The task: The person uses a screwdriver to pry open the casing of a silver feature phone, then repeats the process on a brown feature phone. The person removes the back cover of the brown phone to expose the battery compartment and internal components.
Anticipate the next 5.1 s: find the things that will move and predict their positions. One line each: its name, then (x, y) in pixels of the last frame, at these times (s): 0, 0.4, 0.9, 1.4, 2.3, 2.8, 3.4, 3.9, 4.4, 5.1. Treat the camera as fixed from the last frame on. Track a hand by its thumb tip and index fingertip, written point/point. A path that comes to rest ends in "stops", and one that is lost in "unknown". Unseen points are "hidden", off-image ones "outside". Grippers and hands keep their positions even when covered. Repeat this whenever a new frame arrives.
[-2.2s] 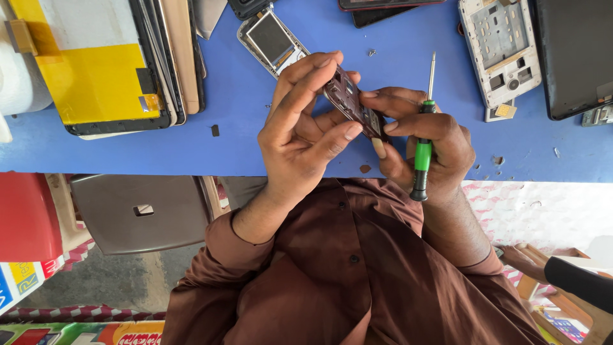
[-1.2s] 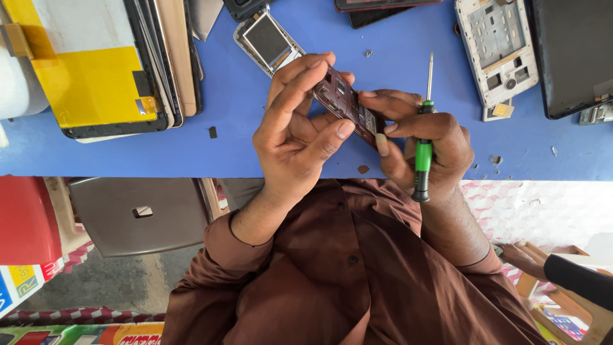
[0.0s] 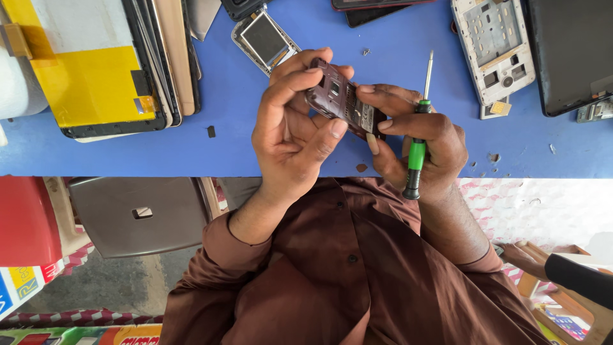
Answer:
green and black screwdriver: (419, 140) (425, 136) (426, 140) (429, 130) (423, 119) (418, 120) (416, 119) (415, 119) (417, 120) (447, 126)
left hand: (341, 120)/(317, 82) (319, 108)/(296, 61) (323, 111)/(302, 79) (342, 125)/(312, 86) (347, 127)/(318, 89) (345, 120)/(316, 80) (346, 120)/(317, 81) (349, 120)/(321, 82) (349, 120)/(321, 82) (346, 124)/(311, 97)
right hand: (366, 135)/(392, 122) (362, 135)/(404, 118) (356, 135)/(404, 118) (382, 140)/(409, 112) (385, 135)/(401, 110) (380, 133)/(395, 116) (376, 134)/(392, 113) (373, 136)/(390, 111) (376, 135)/(391, 109) (425, 141)/(427, 98)

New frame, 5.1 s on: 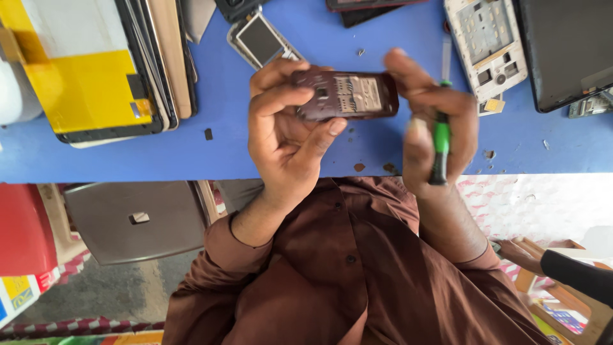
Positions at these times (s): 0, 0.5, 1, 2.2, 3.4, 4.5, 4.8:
green and black screwdriver: (443, 125) (410, 176) (403, 171) (400, 170) (403, 170) (411, 174) (411, 172)
left hand: (342, 124)/(307, 97) (348, 123)/(292, 78) (350, 127)/(300, 95) (349, 126)/(299, 96) (344, 123)/(295, 96) (339, 120)/(296, 88) (341, 118)/(298, 86)
right hand: (421, 140)/(422, 97) (417, 171)/(387, 138) (401, 162)/(380, 132) (391, 155)/(378, 131) (398, 157)/(380, 133) (414, 157)/(388, 134) (410, 157)/(386, 131)

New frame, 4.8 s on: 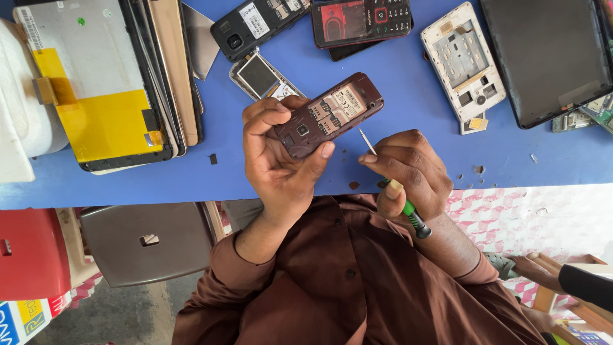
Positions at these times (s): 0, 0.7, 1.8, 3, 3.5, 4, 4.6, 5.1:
brown feature phone with silver front: (329, 115) (335, 140) (351, 141) (353, 139) (350, 140) (374, 128) (381, 125) (377, 130)
green and black screwdriver: (397, 190) (399, 161) (396, 155) (393, 157) (392, 159) (406, 150) (415, 142) (412, 145)
left hand: (332, 143)/(292, 117) (325, 152)/(303, 106) (336, 155)/(340, 115) (342, 158)/(348, 126) (338, 156)/(340, 121) (344, 154)/(345, 115) (367, 178)/(368, 150) (366, 178)/(361, 155)
right hand: (393, 176)/(373, 153) (361, 166)/(368, 135) (344, 179)/(372, 132) (346, 165)/(368, 139) (344, 165)/(367, 142) (375, 169)/(381, 137) (400, 145)/(391, 131) (386, 153)/(384, 132)

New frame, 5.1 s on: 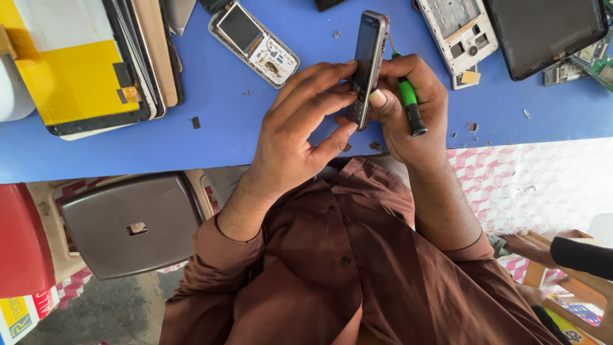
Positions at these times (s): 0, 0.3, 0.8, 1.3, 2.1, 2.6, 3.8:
brown feature phone with silver front: (368, 70) (369, 67) (363, 66) (362, 66) (358, 64) (359, 67) (353, 98)
green and black screwdriver: (404, 84) (404, 80) (404, 79) (404, 79) (395, 87) (398, 86) (400, 103)
left hand: (358, 125)/(351, 97) (357, 133)/(352, 97) (350, 127)/(344, 109) (346, 127)/(345, 87) (342, 122)/(346, 81) (345, 125)/(348, 78) (372, 153)/(370, 85)
right hand: (378, 92)/(375, 74) (368, 90)/(377, 63) (357, 94)/(375, 67) (349, 98)/(376, 68) (344, 96)/(368, 72) (354, 93)/(370, 70) (403, 102)/(375, 102)

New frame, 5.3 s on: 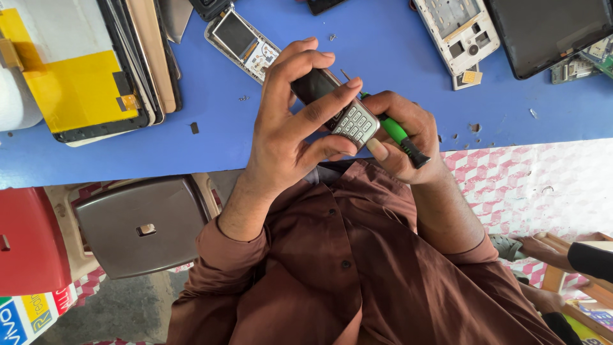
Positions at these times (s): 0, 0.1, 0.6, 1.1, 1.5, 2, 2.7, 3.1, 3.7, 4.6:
brown feature phone with silver front: (335, 103) (335, 105) (334, 112) (336, 119) (337, 114) (451, 63) (353, 95) (334, 96) (336, 100) (357, 105)
green and black screwdriver: (387, 121) (386, 123) (384, 130) (385, 134) (386, 122) (489, 115) (418, 115) (399, 125) (422, 109) (406, 108)
left hand: (357, 160)/(359, 92) (356, 164)/(360, 97) (353, 167)/(362, 100) (355, 166)/(360, 106) (355, 156)/(343, 79) (241, 103)/(226, 92) (320, 123)/(282, 62) (328, 114)/(303, 46) (355, 130)/(333, 68) (361, 134)/(334, 55)
right hand: (372, 144)/(362, 114) (371, 144)/(361, 116) (371, 142)/(360, 125) (372, 146)/(357, 132) (387, 131)/(358, 122) (476, 97)/(474, 77) (370, 115)/(386, 109) (352, 166)/(366, 121) (400, 106)/(394, 91) (350, 141)/(382, 69)

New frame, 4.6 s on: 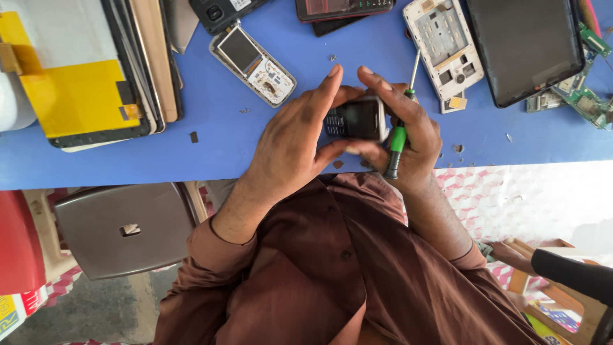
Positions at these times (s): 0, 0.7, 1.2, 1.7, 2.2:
brown feature phone with silver front: (354, 120) (387, 109) (346, 132) (349, 125) (346, 126)
green and black screwdriver: (401, 126) (436, 107) (414, 129) (404, 152) (398, 151)
left hand: (356, 147)/(334, 72) (354, 151)/(350, 96) (358, 161)/(347, 95) (361, 149)/(351, 93) (360, 148)/(350, 102)
right hand: (346, 155)/(380, 86) (422, 96)/(427, 66) (380, 131)/(391, 94) (363, 147)/(375, 132) (357, 147)/(367, 131)

